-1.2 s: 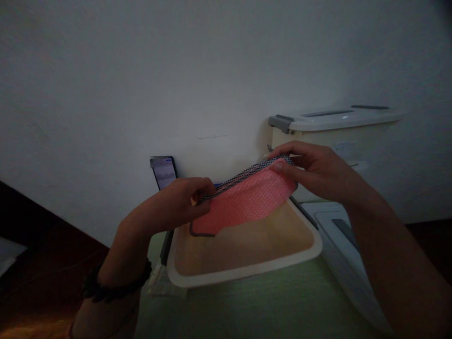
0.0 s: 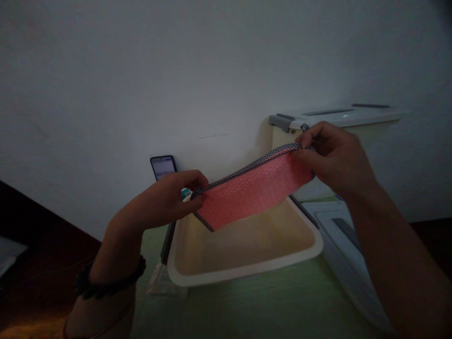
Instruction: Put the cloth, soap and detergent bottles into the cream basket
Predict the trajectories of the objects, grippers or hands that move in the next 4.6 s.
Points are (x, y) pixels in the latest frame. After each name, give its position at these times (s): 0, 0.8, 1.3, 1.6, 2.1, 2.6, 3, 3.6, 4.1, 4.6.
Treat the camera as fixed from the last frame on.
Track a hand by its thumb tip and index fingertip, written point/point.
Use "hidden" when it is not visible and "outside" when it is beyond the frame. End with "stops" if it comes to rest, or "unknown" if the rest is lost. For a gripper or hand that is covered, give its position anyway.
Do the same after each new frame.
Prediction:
pink cloth with checkered trim: (251, 188) (238, 187) (230, 225) (230, 232) (237, 233) (246, 222) (245, 218) (238, 195) (219, 204) (226, 196)
left hand: (202, 199)/(207, 195) (193, 173)/(190, 173) (227, 221)/(231, 215) (224, 213)/(235, 203) (226, 215)/(237, 208) (223, 221)/(223, 221) (207, 199)/(210, 195) (219, 209)/(218, 154) (202, 163)/(192, 125) (207, 185)/(205, 160)
right hand: (291, 155)/(306, 150) (276, 180)/(274, 178) (238, 250)/(226, 198) (247, 210)/(242, 206) (247, 212)/(243, 211) (261, 213)/(252, 193) (262, 199)/(263, 195) (264, 149)/(270, 164) (257, 156)/(261, 142) (254, 164)/(243, 157)

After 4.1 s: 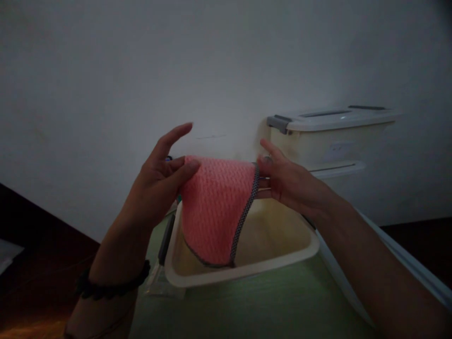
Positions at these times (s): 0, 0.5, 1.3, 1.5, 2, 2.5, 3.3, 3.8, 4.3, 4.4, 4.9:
pink cloth with checkered trim: (218, 204) (224, 197) (226, 200) (222, 208) (235, 211) (224, 220) (236, 214) (237, 191) (234, 173) (230, 175) (226, 183)
left hand: (200, 164)/(191, 127) (205, 186)/(203, 161) (201, 173)/(196, 183) (207, 175)/(203, 181) (217, 218)/(219, 187) (215, 207)/(216, 201) (211, 192)/(212, 180) (201, 171)/(197, 149) (203, 169)/(179, 124) (204, 169)/(191, 133) (212, 195)/(210, 166)
right hand: (255, 157)/(259, 143) (252, 165)/(241, 158) (245, 182)/(248, 189) (242, 193)/(245, 198) (241, 183)/(239, 186) (240, 202)/(241, 199) (249, 172)/(253, 169) (255, 168)/(249, 161) (257, 163)/(258, 154) (253, 168)/(254, 162) (249, 194)/(236, 162)

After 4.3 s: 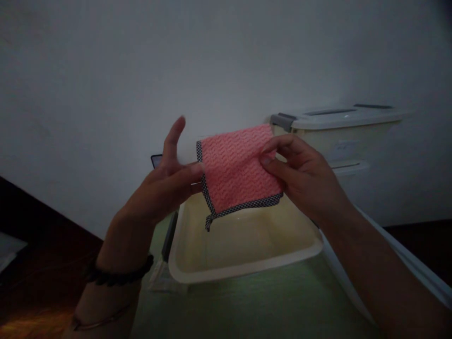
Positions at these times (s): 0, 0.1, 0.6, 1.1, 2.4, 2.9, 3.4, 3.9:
pink cloth with checkered trim: (239, 170) (235, 172) (229, 181) (228, 178) (231, 208) (216, 241) (216, 248) (208, 239)
left hand: (208, 166)/(184, 121) (209, 167)/(196, 130) (216, 193)/(214, 163) (212, 191)/(214, 165) (212, 222)/(214, 213) (204, 207)/(210, 195) (204, 202)/(210, 204) (206, 199)/(214, 198)
right hand: (262, 161)/(263, 152) (258, 166)/(259, 160) (253, 193)/(240, 160) (254, 180)/(242, 161) (242, 205)/(242, 203) (218, 221)/(218, 227) (218, 231)/(211, 235) (212, 262)/(191, 257)

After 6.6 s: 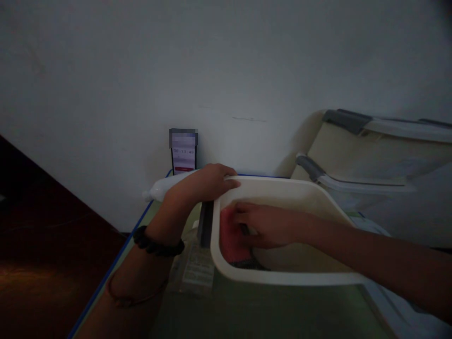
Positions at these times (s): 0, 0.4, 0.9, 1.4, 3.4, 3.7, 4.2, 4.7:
pink cloth with checkered trim: hidden (234, 239) (234, 239) (245, 213) stops
clear pump soap bottle: (195, 268) (195, 268) (195, 268) (195, 268) hidden hidden hidden (288, 189)
left hand: (239, 183)/(236, 184) (240, 182)/(236, 185) (240, 182)/(231, 183) (238, 178)/(230, 177) (184, 129)/(190, 112) (217, 108)/(219, 91) (242, 90)/(235, 77) (288, 133)/(250, 111)

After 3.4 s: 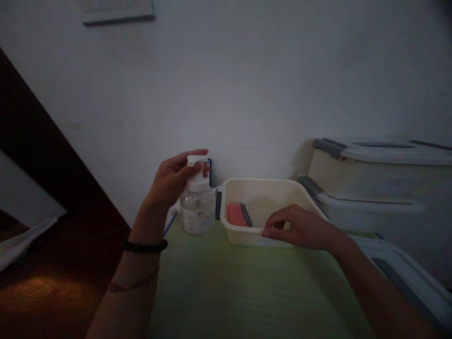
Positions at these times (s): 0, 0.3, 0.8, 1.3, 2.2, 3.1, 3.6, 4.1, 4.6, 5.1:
clear pump soap bottle: (198, 203) (227, 204) (256, 198) (261, 199) (261, 205) stops
left hand: (204, 166)/(208, 155) (221, 156)/(223, 145) (232, 150)/(230, 140) (261, 167)/(244, 152) (262, 174)/(246, 174) (264, 175)/(250, 179) (265, 170)/(250, 177) (266, 172)/(250, 177) (265, 173)/(254, 173) (260, 169)/(256, 174)

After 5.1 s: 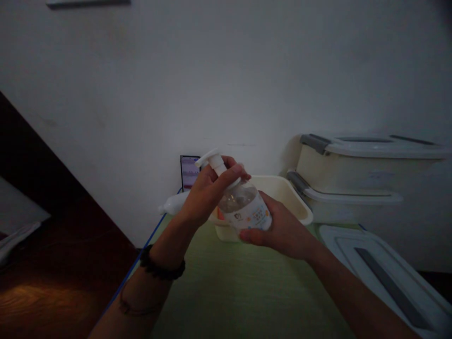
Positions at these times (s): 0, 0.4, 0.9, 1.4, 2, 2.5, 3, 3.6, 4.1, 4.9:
clear pump soap bottle: (242, 202) (260, 187) (264, 203) (282, 217) (275, 227) (275, 227) (271, 230) (267, 239) (270, 240) (259, 228)
left hand: (242, 166)/(240, 171) (236, 173)/(246, 170) (219, 203)/(225, 182) (222, 217)/(229, 198) (231, 239)/(240, 216) (231, 230)/(242, 212) (236, 233)/(239, 222) (232, 251)/(237, 244) (229, 212)/(239, 201) (233, 194)/(234, 200)
right hand: (238, 238)/(239, 204) (255, 214)/(256, 191) (269, 216)/(258, 209) (294, 245)/(280, 219) (296, 258)/(275, 227) (295, 256)/(274, 228) (291, 260)/(265, 219) (281, 268)/(262, 226) (278, 258)/(267, 227) (265, 243)/(250, 217)

